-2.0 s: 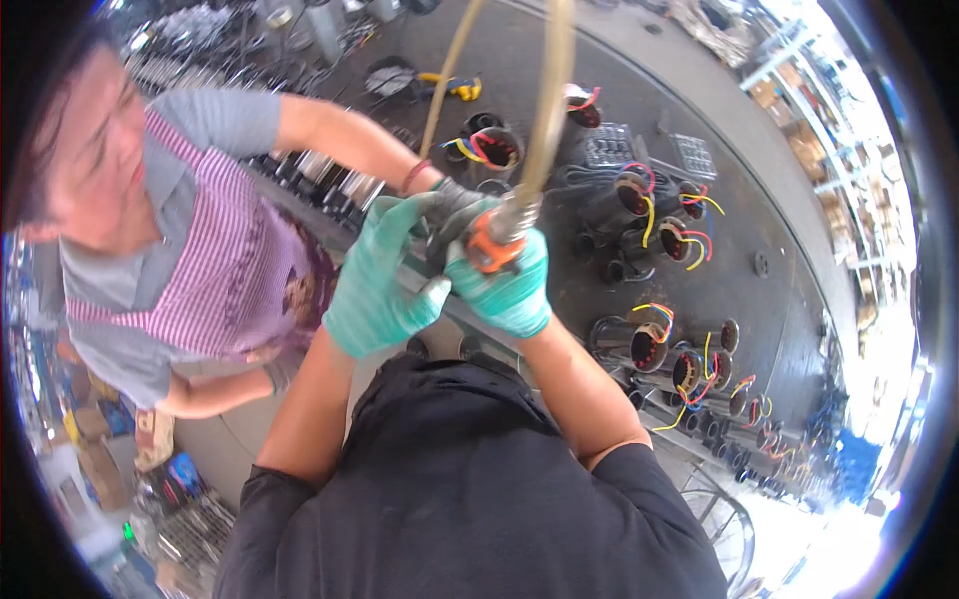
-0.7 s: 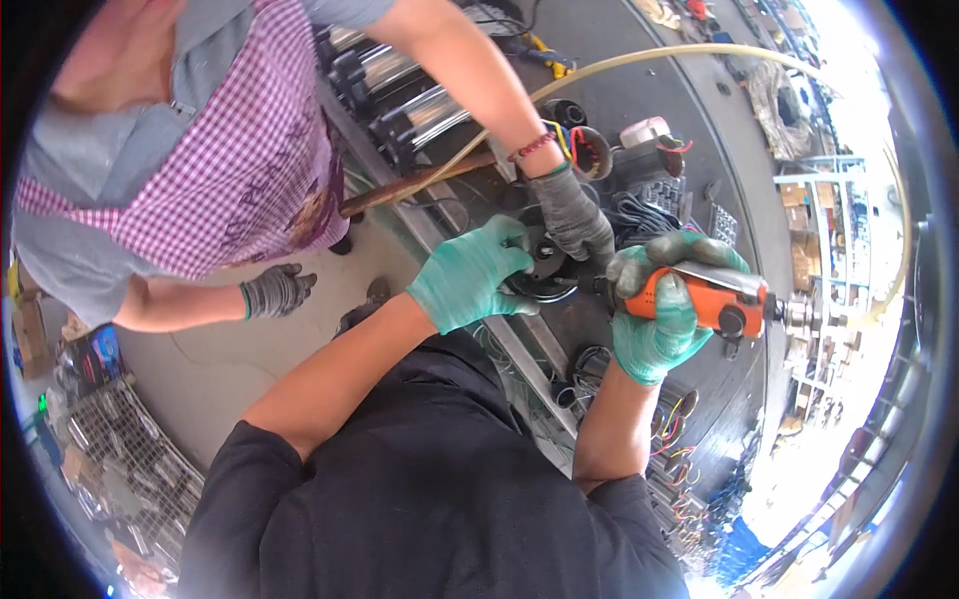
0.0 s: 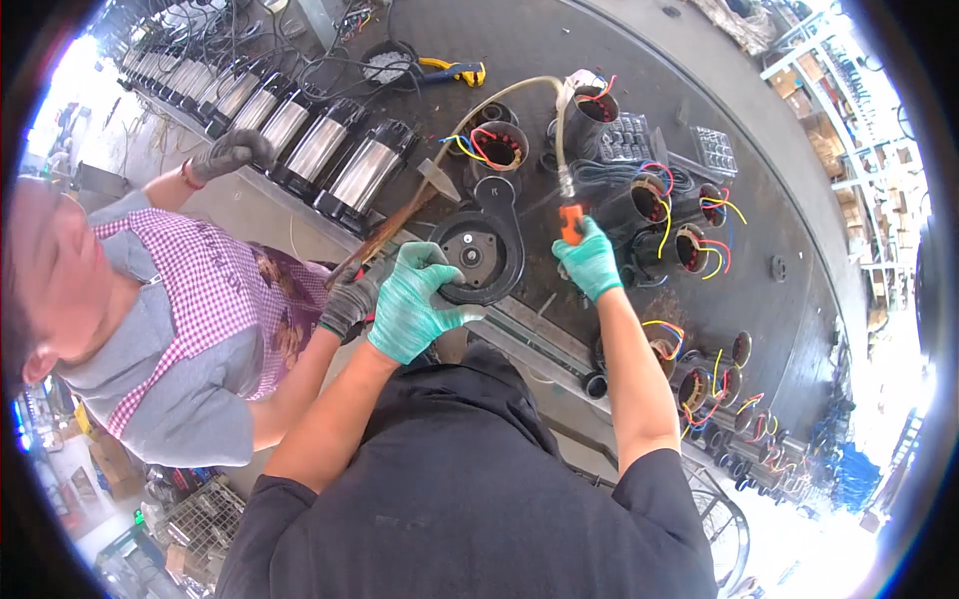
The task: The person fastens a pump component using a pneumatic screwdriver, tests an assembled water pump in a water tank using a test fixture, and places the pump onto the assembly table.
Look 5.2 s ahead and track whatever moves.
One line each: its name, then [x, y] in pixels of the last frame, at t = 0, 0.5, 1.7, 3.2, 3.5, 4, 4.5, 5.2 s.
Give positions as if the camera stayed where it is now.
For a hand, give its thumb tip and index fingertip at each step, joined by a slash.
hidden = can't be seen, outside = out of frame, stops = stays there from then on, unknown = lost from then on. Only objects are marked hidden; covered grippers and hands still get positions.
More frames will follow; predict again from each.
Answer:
left hand: [480, 318]/[459, 278] [474, 316]/[453, 281] [416, 265]/[437, 232] [437, 306]/[454, 259] [441, 302]/[457, 257] [439, 316]/[467, 290] [444, 313]/[468, 264] [438, 310]/[460, 258]
right hand: [558, 242]/[566, 226] [549, 279]/[560, 256] [487, 297]/[511, 257] [497, 270]/[490, 238] [525, 251]/[520, 231] [491, 294]/[512, 264] [481, 294]/[504, 266] [466, 304]/[488, 281]

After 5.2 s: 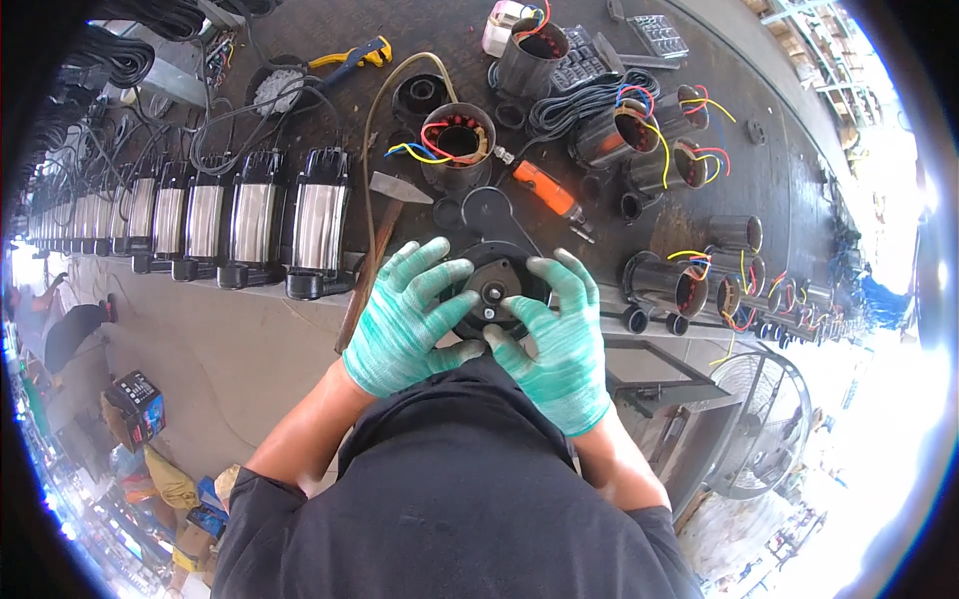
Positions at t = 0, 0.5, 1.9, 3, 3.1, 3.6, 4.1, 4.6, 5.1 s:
small dark screwdriver bit socket: hidden hidden hidden hidden hidden [475, 379] [398, 364] [345, 376] [390, 407]
left hand: [475, 349]/[477, 295] [463, 337]/[472, 301] [443, 366]/[407, 313] [415, 363]/[397, 330] [414, 353]/[399, 321] [447, 414]/[449, 372] [398, 380]/[385, 350] [342, 391]/[336, 365] [388, 420]/[380, 397]
right hand: [503, 335]/[517, 304] [488, 319]/[501, 295] [561, 268]/[561, 251] [548, 158]/[552, 148] [558, 153]/[567, 141] [471, 401]/[482, 369] [397, 377]/[406, 357] [350, 383]/[365, 366] [393, 413]/[401, 393]

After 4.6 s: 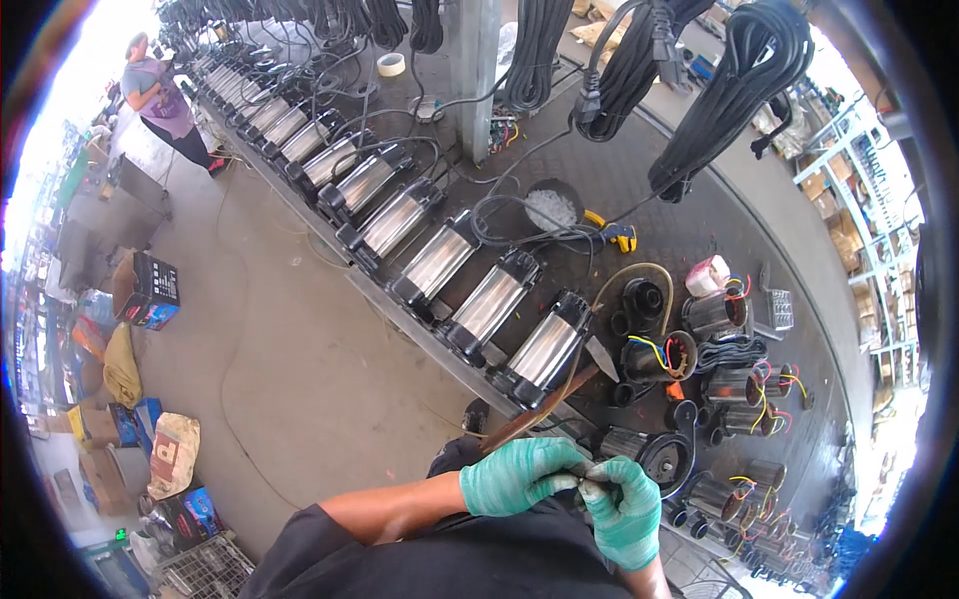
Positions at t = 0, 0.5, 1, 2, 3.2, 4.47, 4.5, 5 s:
small dark screwdriver bit socket: [583, 478] [600, 509] [554, 519] [202, 338] [86, 319] [62, 298] [63, 297] [70, 275]
left hand: [577, 487]/[585, 468] [594, 517]/[599, 500] [515, 514]/[513, 499] [150, 377]/[151, 375] [86, 325]/[93, 326] [67, 360]/[69, 361] [67, 361]/[69, 362] [52, 357]/[52, 359]
right hand: [585, 484]/[598, 476] [599, 513]/[611, 501] [556, 508]/[558, 497] [202, 345]/[198, 329] [82, 321]/[82, 320] [61, 297]/[62, 297] [62, 295]/[63, 295] [70, 274]/[70, 274]

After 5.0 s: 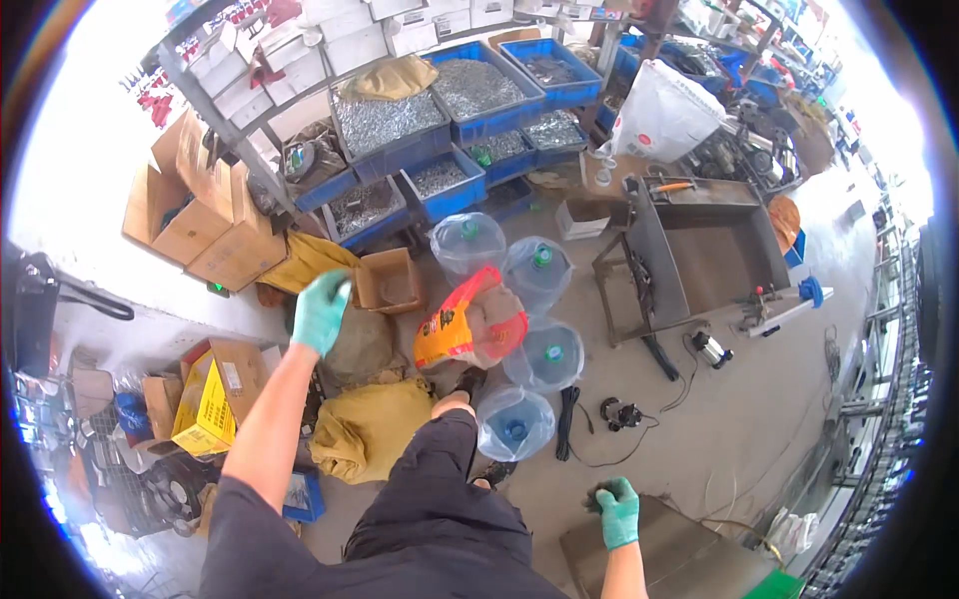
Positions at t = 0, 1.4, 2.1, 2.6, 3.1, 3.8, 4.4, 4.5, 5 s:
small dark screwdriver bit socket: [593, 500] hidden hidden hidden hidden hidden hidden hidden outside
small silver screws: hidden hidden [469, 122] [467, 100] [464, 99] [529, 292] outside outside outside
left hand: [348, 286]/[349, 273] [454, 126]/[461, 126] [466, 128]/[470, 128] [467, 96]/[473, 96] [461, 96]/[468, 96] [546, 286]/[527, 291] outside outside outside
right hand: [601, 492]/[602, 487] [557, 548]/[561, 545] [556, 568]/[560, 565] [565, 572]/[566, 564] [567, 516]/[567, 518] [467, 497]/[466, 505] outside outside outside

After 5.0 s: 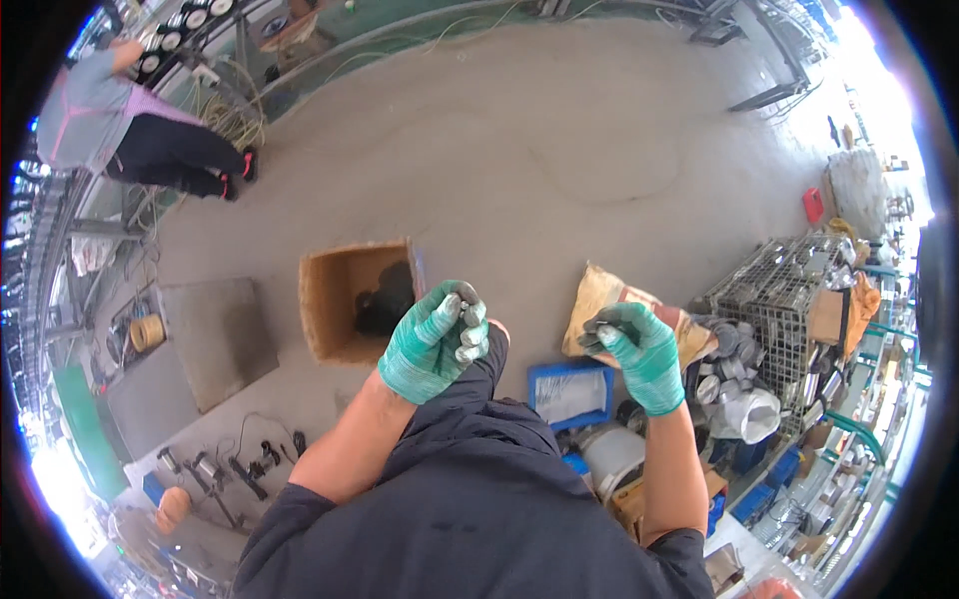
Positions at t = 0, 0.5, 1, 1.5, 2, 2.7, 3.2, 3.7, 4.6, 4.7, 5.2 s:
small dark screwdriver bit socket: [593, 335] [651, 102] [698, 11] outside outside outside hidden hidden hidden hidden hidden
small silver screws: [462, 311] [613, 104] [693, 12] outside outside outside outside stops
left hand: [450, 303]/[471, 299] [609, 91]/[619, 102] [696, 9]/[696, 17] outside outside outside outside stops
right hand: [602, 337]/[602, 322] [653, 103]/[649, 101] [704, 13]/[701, 8] outside outside outside outside outside outside outside outside

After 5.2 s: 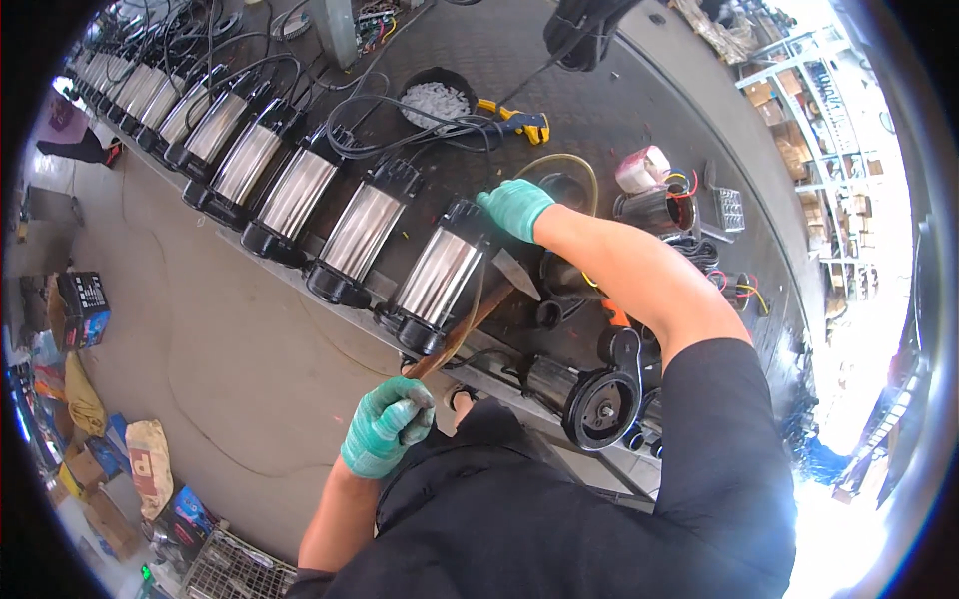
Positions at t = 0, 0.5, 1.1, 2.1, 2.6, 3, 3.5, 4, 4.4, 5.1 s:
orange pneumatic screwdriver: [616, 313] [616, 313] [616, 313] [610, 327] [643, 329] [660, 325] [696, 331] [748, 382] [760, 429] [746, 434]
small silver screws: [418, 407] [460, 362] hidden hidden hidden hidden [601, 431] [595, 441] [602, 457] [593, 428]
left hand: [411, 404]/[421, 402] [472, 364]/[463, 361] [632, 298]/[622, 305] [595, 323]/[607, 312] [635, 333]/[634, 324] [671, 357]/[672, 347] [610, 432]/[601, 415] [591, 441]/[600, 428] [601, 451]/[605, 442] [588, 419]/[592, 432]
right hand: [495, 206]/[491, 204] [603, 184]/[574, 152] [621, 370]/[626, 374] [612, 361]/[612, 358] [606, 364]/[620, 340] [614, 328]/[632, 307] [674, 338]/[671, 318] [759, 394]/[747, 334] [765, 427]/[780, 389] [741, 429]/[762, 390]

